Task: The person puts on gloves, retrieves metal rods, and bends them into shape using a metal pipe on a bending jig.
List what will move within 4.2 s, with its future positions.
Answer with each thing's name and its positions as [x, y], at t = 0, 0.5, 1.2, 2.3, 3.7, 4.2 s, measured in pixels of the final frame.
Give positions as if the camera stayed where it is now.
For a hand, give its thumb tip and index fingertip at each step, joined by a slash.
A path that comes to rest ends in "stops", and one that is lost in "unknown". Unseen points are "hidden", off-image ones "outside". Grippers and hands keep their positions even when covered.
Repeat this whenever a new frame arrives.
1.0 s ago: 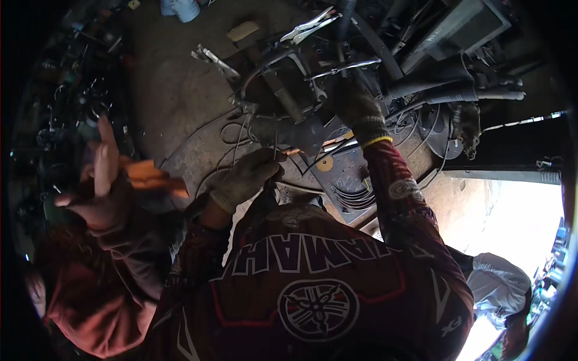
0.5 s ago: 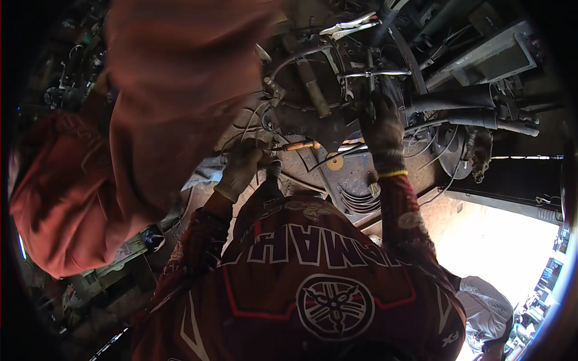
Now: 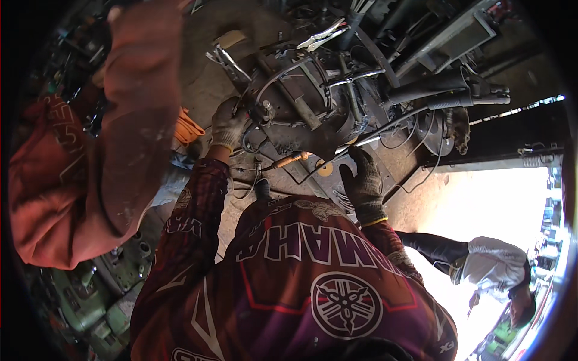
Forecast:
curved thin metal rods: [244, 93] [235, 89] [273, 96] [209, 101] [249, 154] [200, 147]
left hand: [247, 104]/[242, 102] [234, 104]/[231, 102] [226, 146]/[225, 140] [203, 95]/[226, 87] [254, 170]/[266, 140] [185, 122]/[203, 105]
right hand: [345, 168]/[353, 150] [331, 174]/[338, 159] [243, 111]/[241, 94] [232, 117]/[234, 99] [276, 212]/[269, 206] [253, 188]/[229, 173]

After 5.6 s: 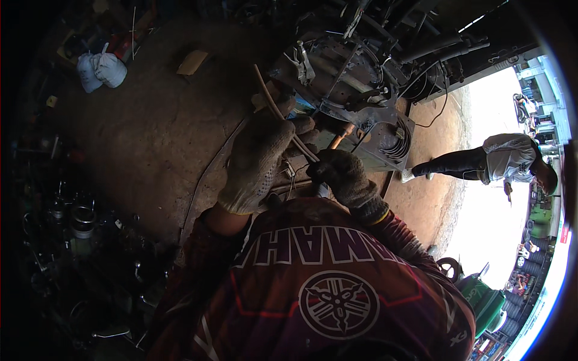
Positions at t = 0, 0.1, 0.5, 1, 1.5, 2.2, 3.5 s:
curved thin metal rods: [282, 120] [281, 122] [279, 125] [300, 137] [398, 108] hidden hidden
left hand: [286, 123]/[292, 99] [281, 117]/[290, 97] [276, 113]/[290, 105] [306, 128]/[313, 117] [273, 118]/[262, 111] [248, 88]/[241, 85] [273, 71]/[271, 69]
right hand: [317, 169]/[312, 163] [317, 170]/[312, 162] [313, 172]/[309, 161] [323, 180]/[318, 162] [397, 122]/[397, 118] [384, 95]/[383, 92] [395, 135]/[406, 131]

